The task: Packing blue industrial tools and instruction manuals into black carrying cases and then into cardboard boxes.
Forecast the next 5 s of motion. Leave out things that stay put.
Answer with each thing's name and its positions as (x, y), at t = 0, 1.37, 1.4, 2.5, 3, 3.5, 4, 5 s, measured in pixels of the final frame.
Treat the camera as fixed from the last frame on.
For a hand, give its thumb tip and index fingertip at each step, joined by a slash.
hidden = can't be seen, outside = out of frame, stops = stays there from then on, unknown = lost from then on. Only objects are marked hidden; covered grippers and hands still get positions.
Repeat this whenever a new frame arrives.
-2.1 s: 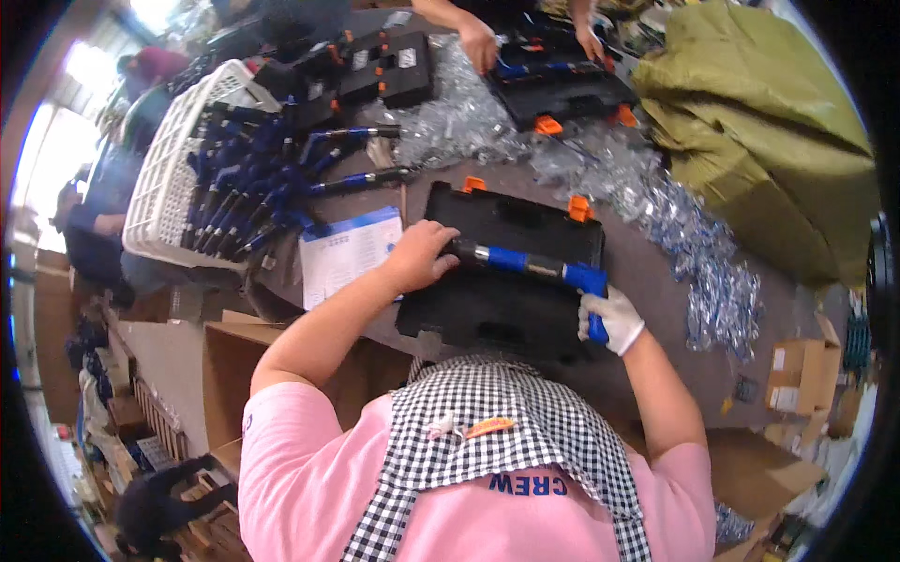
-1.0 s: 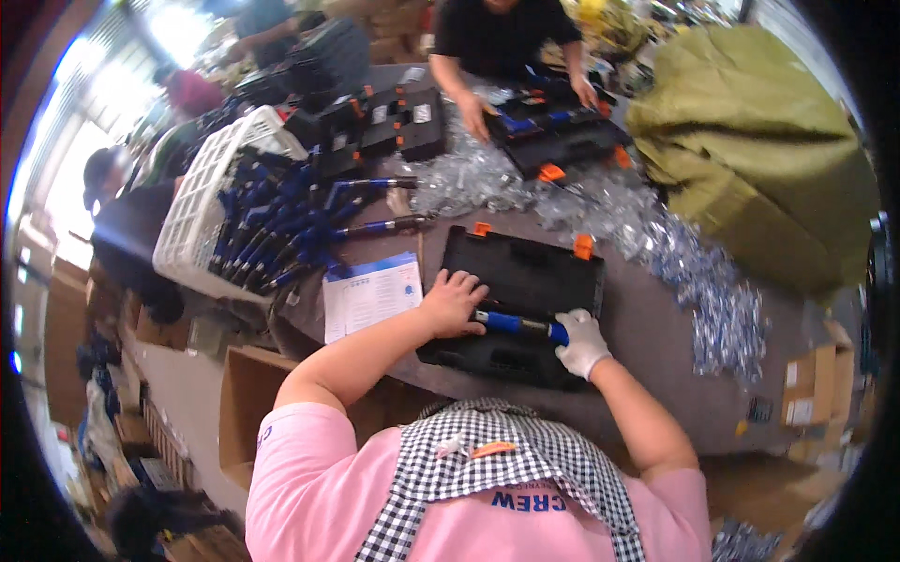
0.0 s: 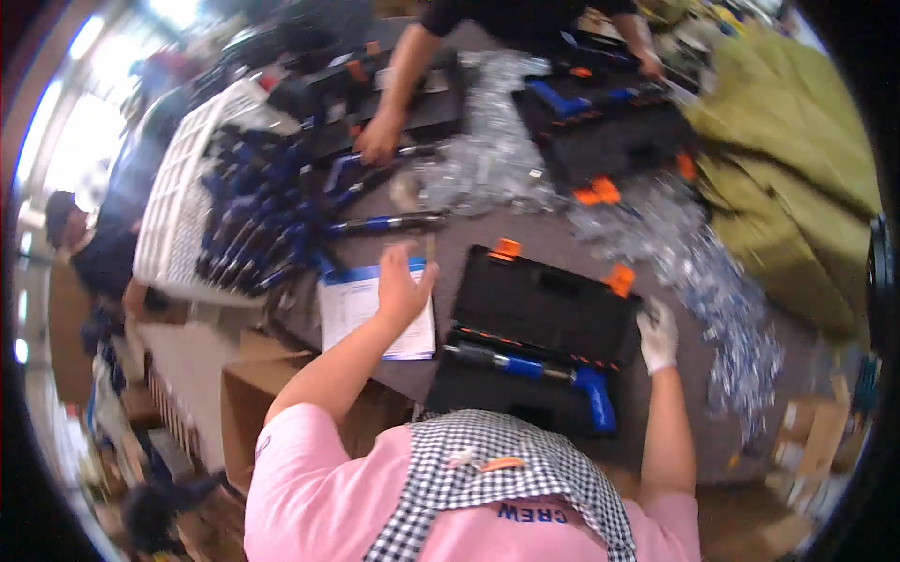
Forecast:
bunch of blue and black nail gun tools: hidden (254, 245) (255, 241) (333, 193) (361, 131) (420, 112) (389, 127) (389, 127)
bagged blue safety glasses: hidden hidden hidden hidden hidden hidden (691, 290) (647, 384)
left hand: (432, 269)/(412, 248) (270, 232)/(234, 228) (259, 250)/(219, 246) (313, 236)/(296, 204) (357, 184)/(342, 146) (416, 135)/(408, 107) (441, 278)/(446, 262) (442, 244)/(441, 229)
right hand: (640, 315)/(651, 300) (631, 324)/(657, 302) (634, 325)/(661, 303) (627, 325)/(654, 304) (617, 316)/(643, 295) (629, 324)/(650, 309) (678, 295)/(689, 299) (640, 396)/(645, 383)

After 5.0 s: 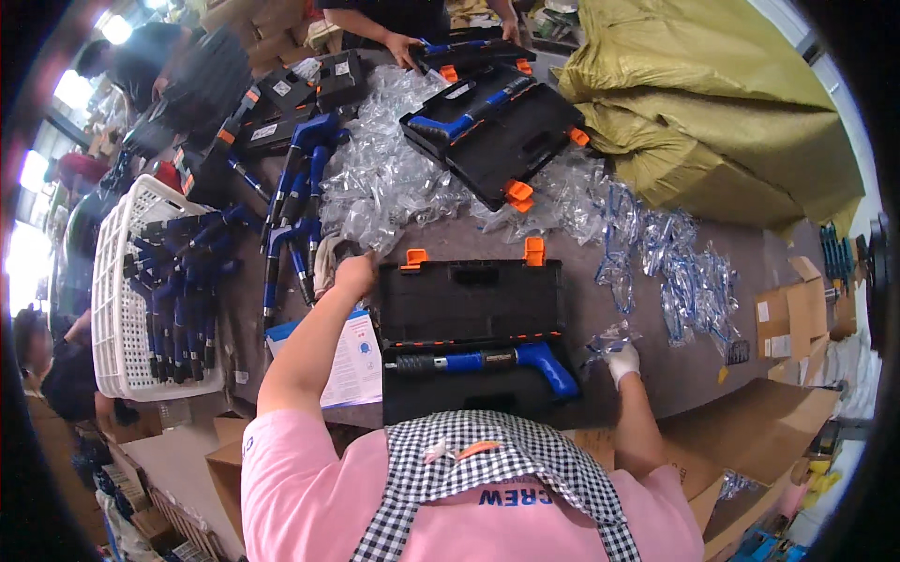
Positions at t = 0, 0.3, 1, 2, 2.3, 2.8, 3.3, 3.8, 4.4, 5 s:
bagged blue safety glasses: (610, 341) (597, 338) (598, 331) (503, 355) (478, 380) (473, 385) (478, 383) (487, 381) stops
clear bag of metal parts: (359, 250) (356, 281) (354, 273) (414, 358) (446, 393) (445, 399) (442, 401) (434, 400) stops
white and blue instruction sheet: (345, 360) (345, 360) (345, 360) (345, 360) (345, 360) (345, 360) (345, 360) (330, 357) (342, 333) (479, 334)
left hand: (372, 270)/(367, 257) (373, 297)/(362, 267) (369, 297)/(348, 275) (393, 376)/(400, 354) (427, 393)/(424, 390) (442, 406)/(434, 402) (439, 406)/(433, 387) (382, 395)/(366, 358) (367, 361)/(364, 358) (478, 338)/(470, 305)
right hand: (607, 354)/(608, 341) (604, 320)/(623, 306) (597, 326)/(599, 317) (534, 341)/(546, 326) (525, 382)/(498, 373) (508, 386)/(498, 377) (522, 378)/(500, 360) (523, 384)/(506, 362) (485, 364)/(481, 342) (526, 328)/(531, 330)

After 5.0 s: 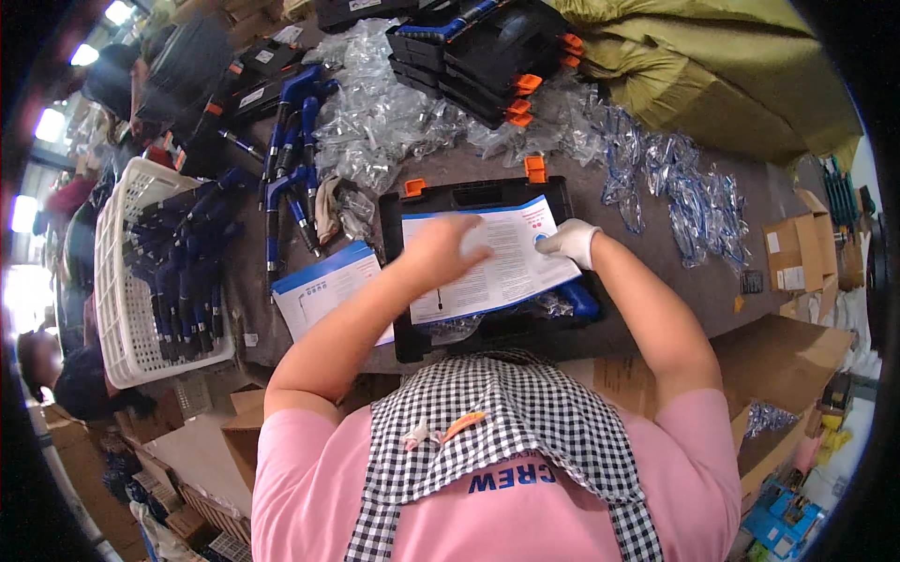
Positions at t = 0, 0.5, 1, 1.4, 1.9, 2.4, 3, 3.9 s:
black carrying case with orange latches: (489, 274) (485, 271) (515, 285) (504, 308) (509, 303) (520, 283) (504, 266) (513, 304)
left hand: (486, 255)/(474, 223) (421, 207)/(418, 190) (437, 264)/(408, 202) (458, 398)/(455, 325) (500, 326)/(494, 279) (448, 290)/(434, 223) (437, 267)/(433, 223) (553, 282)/(524, 279)
right hand: (535, 249)/(541, 253) (523, 330)/(500, 285) (515, 294)/(518, 281) (623, 343)/(625, 330) (581, 318)/(574, 276) (587, 275)/(578, 233) (579, 256)/(573, 227) (597, 280)/(604, 263)

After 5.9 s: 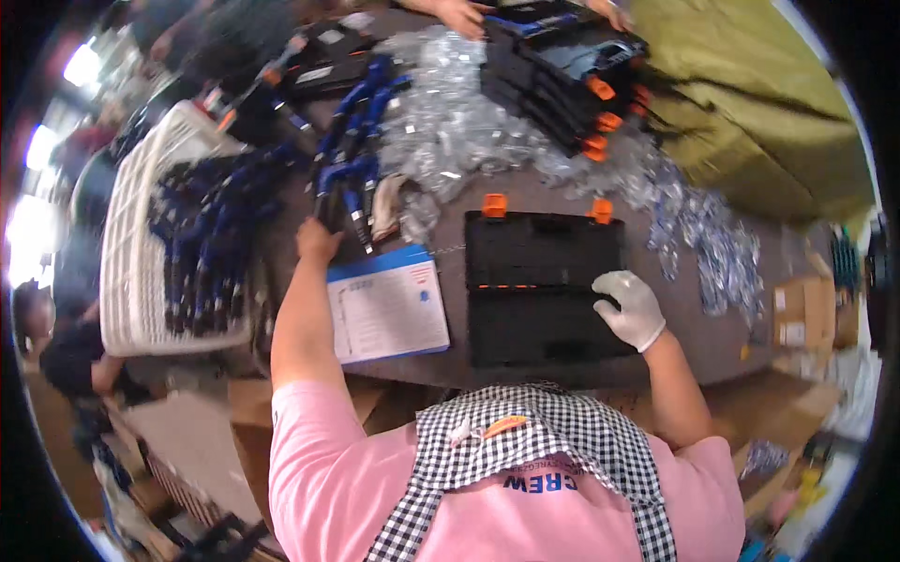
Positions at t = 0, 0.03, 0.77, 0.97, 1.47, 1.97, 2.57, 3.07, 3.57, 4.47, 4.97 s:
blue and black nail gun tool: (323, 200) (317, 198) (602, 293) (581, 303) (595, 291) (560, 328) stops
clear bag of metal parts: (419, 218) (419, 218) (419, 218) (419, 218) (419, 218) (418, 205) (517, 322) (509, 326) (500, 330) stops
bagged blue safety glasses: hidden hidden hidden hidden (678, 253) (665, 248) (677, 279) (594, 303) (580, 323) (562, 325) (560, 330)
left hand: (327, 233)/(310, 227) (325, 231)/(314, 229) (524, 296)/(530, 274) (482, 314)/(481, 277) (490, 327)/(487, 276) (398, 224)/(377, 201) (492, 333)/(489, 328) (559, 298)/(549, 292) (558, 325)/(554, 314) (414, 345)/(401, 302) (412, 351)/(407, 328)
right hand: (601, 304)/(600, 289) (608, 302)/(607, 288) (615, 300)/(615, 269) (598, 307)/(597, 281) (585, 321)/(596, 280) (653, 247)/(670, 249) (656, 282)/(652, 281) (566, 332)/(575, 319) (585, 324)/(580, 309) (581, 334)/(578, 306) (582, 335)/(579, 304)

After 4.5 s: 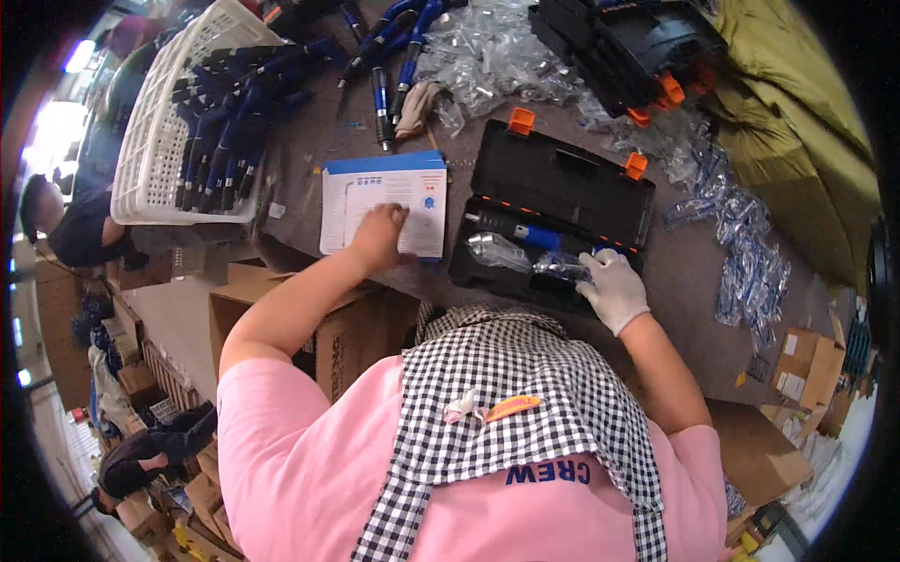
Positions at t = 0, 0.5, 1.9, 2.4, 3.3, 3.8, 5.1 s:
black carrying case with orange latches: (554, 218) (554, 218) (554, 218) (591, 257) (565, 275) (587, 253) (255, 371)
black carrying case with orange latches: hidden hidden hidden (574, 174) (574, 174) (574, 174) (536, 258)
white and blue instruction sheet: (384, 205) (384, 204) (564, 225) (544, 239) hidden hidden hidden
left hand: (411, 253)/(408, 206) (409, 260)/(410, 237) (555, 202)/(545, 181) (506, 190)/(513, 175) (544, 279)/(554, 266) (500, 227)/(526, 187) (288, 374)/(278, 379)
right hand: (583, 288)/(587, 258) (582, 288)/(588, 255) (567, 290)/(574, 263) (568, 264)/(572, 263) (611, 324)/(622, 278) (633, 275)/(642, 245) (551, 293)/(538, 285)

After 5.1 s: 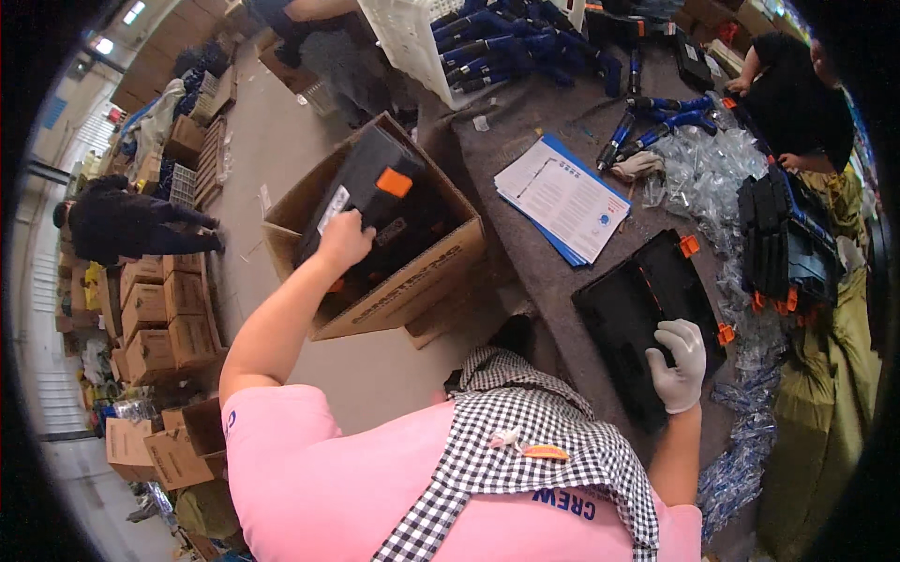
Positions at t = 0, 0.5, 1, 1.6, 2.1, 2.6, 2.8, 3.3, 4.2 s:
black carrying case with orange latches: (363, 197) (383, 226) (390, 239) hidden hidden hidden hidden hidden hidden
blue and black nail gun tool: (619, 136) (619, 136) (619, 136) (616, 123) (699, 330) (652, 342) stops
clear bag of metal parts: hidden hidden hidden hidden hidden hidden (679, 201) (670, 169) (623, 314)
bagged blue safety glasses: hidden (742, 394) (742, 394) (742, 394) (742, 394) (742, 394) (742, 394) (722, 395) (651, 354)
left hand: (371, 231)/(356, 227) (401, 239)/(401, 236) (375, 131)/(361, 134) (607, 151)/(599, 150) (644, 289)/(667, 283) (614, 298)/(646, 272) (669, 229)/(666, 204) (658, 176)/(657, 161) (597, 310)/(600, 303)
right hand: (656, 352)/(662, 336) (671, 357)/(678, 348) (678, 346)/(684, 339) (681, 379)/(690, 373) (708, 359)/(744, 343) (648, 385)/(676, 372) (647, 380)/(676, 371) (720, 385)/(712, 409) (639, 386)/(649, 368)

